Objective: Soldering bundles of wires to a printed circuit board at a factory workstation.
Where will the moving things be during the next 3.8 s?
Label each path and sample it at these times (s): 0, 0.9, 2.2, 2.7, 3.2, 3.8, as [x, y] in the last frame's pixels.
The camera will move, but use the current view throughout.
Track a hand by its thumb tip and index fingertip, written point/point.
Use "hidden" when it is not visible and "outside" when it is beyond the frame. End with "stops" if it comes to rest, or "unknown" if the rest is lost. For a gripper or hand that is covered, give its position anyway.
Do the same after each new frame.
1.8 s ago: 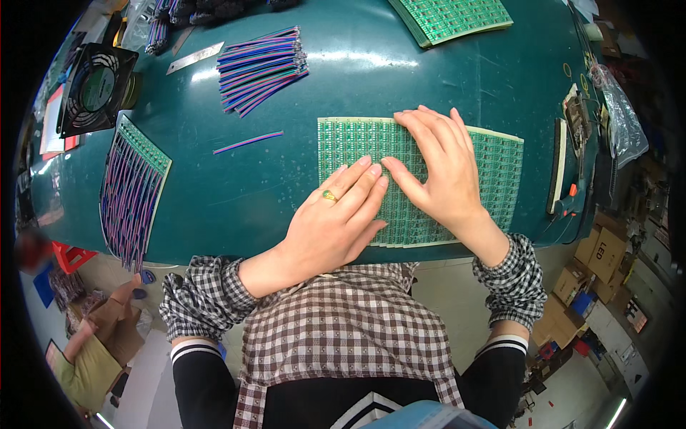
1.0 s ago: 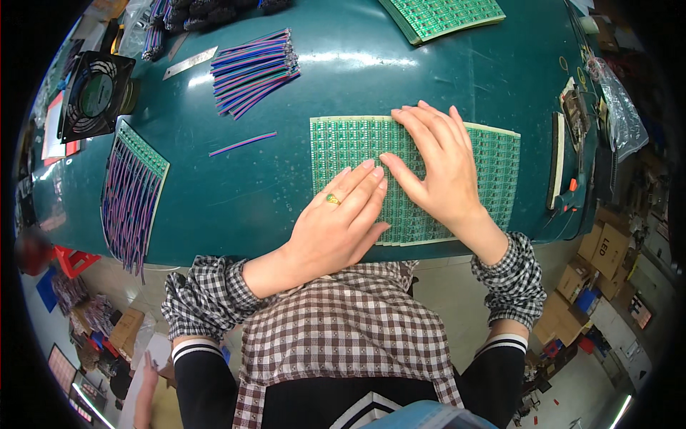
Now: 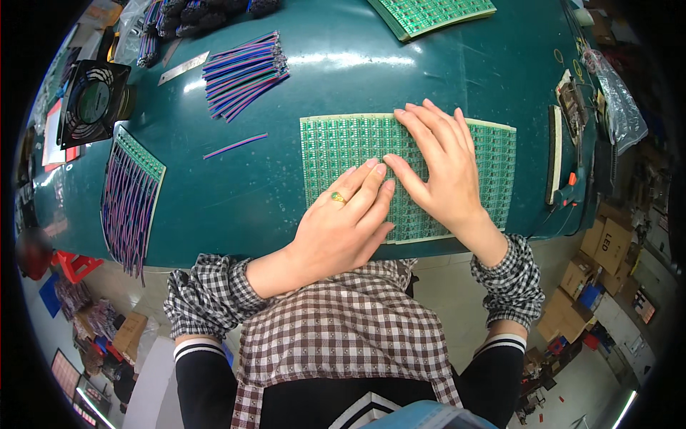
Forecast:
long cream and black bar: [555, 156] [555, 156] [556, 153] [546, 143] [515, 158] [510, 164]
left hand: [383, 228]/[394, 185] [393, 229]/[401, 180] [390, 228]/[396, 163] [499, 139]/[495, 113] [491, 139]/[479, 120] [495, 141]/[483, 122]
right hand: [393, 157]/[403, 114] [404, 161]/[415, 118] [556, 175]/[570, 169] [535, 147]/[546, 143] [508, 124]/[517, 109] [506, 187]/[509, 155]

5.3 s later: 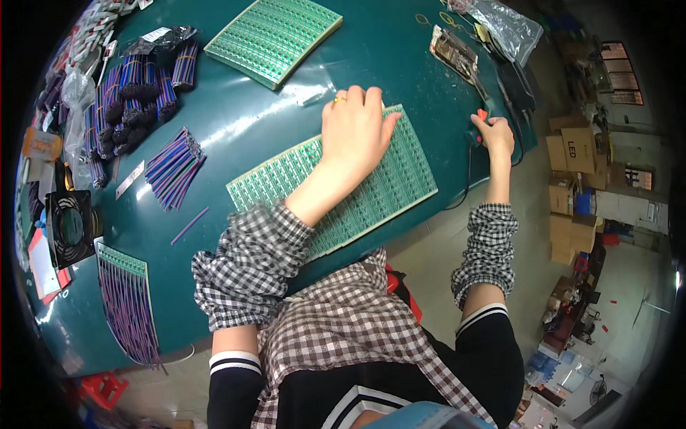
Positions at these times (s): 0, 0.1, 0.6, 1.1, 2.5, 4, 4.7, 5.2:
teal soldering gun: [490, 112] [489, 113] [585, 169] [660, 225] [338, 204] [337, 208] [333, 214] [331, 217]
multicolored ribbon wire: [190, 225] [190, 225] [190, 225] [190, 225] [209, 196] [217, 197] stops
left hand: [392, 120]/[375, 99] [383, 136]/[366, 116] [248, 293]/[242, 290] [257, 324]/[257, 319] [232, 198]/[231, 185] [244, 208]/[240, 190] stops
right hand: [473, 114]/[492, 124] [472, 117]/[487, 137] [574, 172]/[572, 164] [650, 219]/[644, 196] [352, 232]/[347, 203] [346, 237]/[341, 214] [331, 247]/[337, 216] [327, 251]/[334, 221]

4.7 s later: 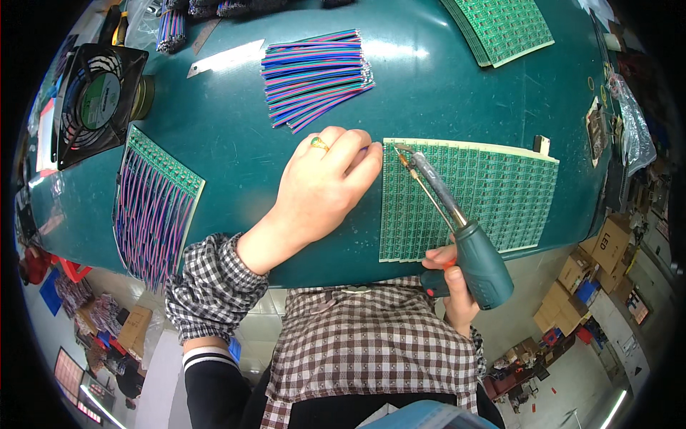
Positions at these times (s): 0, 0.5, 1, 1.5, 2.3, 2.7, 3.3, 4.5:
multicolored ribbon wire: [350, 149] [352, 150] [363, 147] [366, 148] [351, 154] stops
left hand: [364, 167]/[373, 149] [366, 170]/[374, 151] [359, 179]/[364, 162] [361, 182]/[367, 162] stops
right hand: [446, 269]/[452, 230] [438, 270]/[446, 233] [451, 270]/[458, 236] [453, 271]/[457, 235] [436, 274]/[444, 239] [434, 275]/[443, 236] [430, 275]/[441, 239] [439, 279]/[447, 239]

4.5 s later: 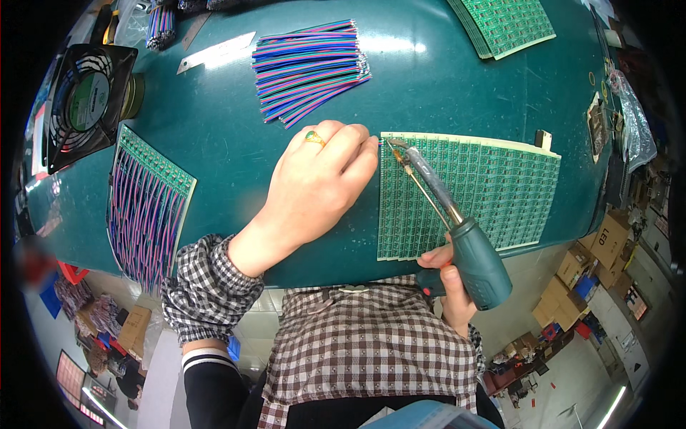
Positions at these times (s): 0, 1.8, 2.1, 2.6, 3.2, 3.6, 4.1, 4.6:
right hand: [441, 270]/[448, 229] [440, 268]/[448, 230] [443, 269]/[449, 228] [444, 270]/[448, 228] [459, 268]/[458, 228] [460, 264]/[462, 230] [445, 270]/[447, 230] [439, 269]/[444, 228]

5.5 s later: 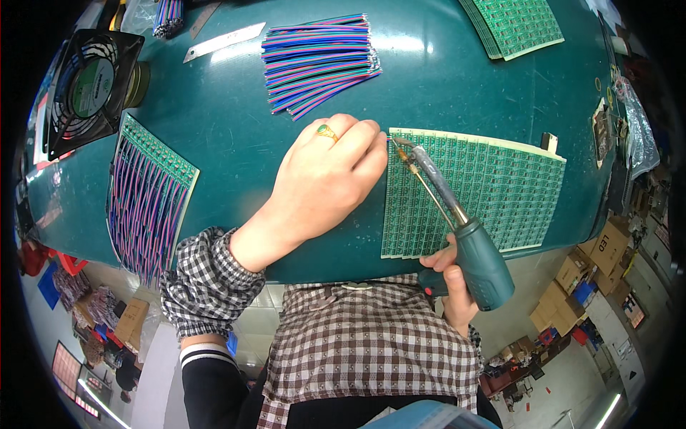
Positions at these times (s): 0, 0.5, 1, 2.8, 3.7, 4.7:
teal soldering gun: [475, 245] [473, 241] [479, 244] [471, 244] [494, 248] [498, 246]
multicolored ribbon wire: [354, 137] [354, 137] [354, 137] [354, 137] [349, 136] [339, 132]
multicolored ribbon wire: hidden hidden hidden hidden [326, 97] [314, 78]
left hand: [365, 161]/[381, 138] [364, 161]/[380, 138] [362, 160]/[380, 138] [361, 161]/[381, 140] [345, 158]/[368, 134] [314, 77]/[305, 76]
right hand: [444, 269]/[449, 230] [442, 266]/[448, 229] [448, 270]/[452, 230] [440, 268]/[448, 231] [473, 273]/[470, 232] [479, 270]/[474, 231]

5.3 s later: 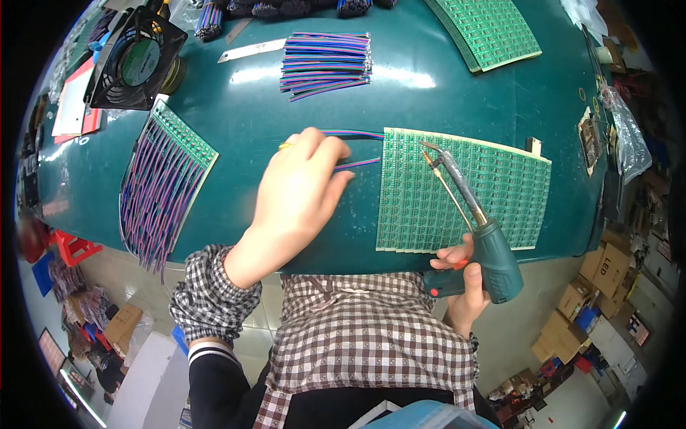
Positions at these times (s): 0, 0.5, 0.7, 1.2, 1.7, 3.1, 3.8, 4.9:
teal soldering gun: [491, 243] [491, 244] [490, 244] [495, 237] [498, 238] [473, 248] [469, 247] [464, 245]
multicolored ribbon wire: [343, 166] [340, 165] [344, 166] [346, 152] [344, 148] [352, 148] stops
left hand: [342, 176]/[339, 160] [354, 171]/[352, 164] [349, 170]/[353, 159] [352, 177]/[348, 170] [347, 175]/[350, 163] [363, 168]/[373, 148] stops
right hand: [474, 263]/[467, 231] [471, 266]/[467, 233] [470, 267]/[465, 233] [482, 259]/[474, 229] [484, 259]/[480, 229] [449, 271]/[450, 234] [441, 269]/[439, 239] [433, 267]/[436, 238]

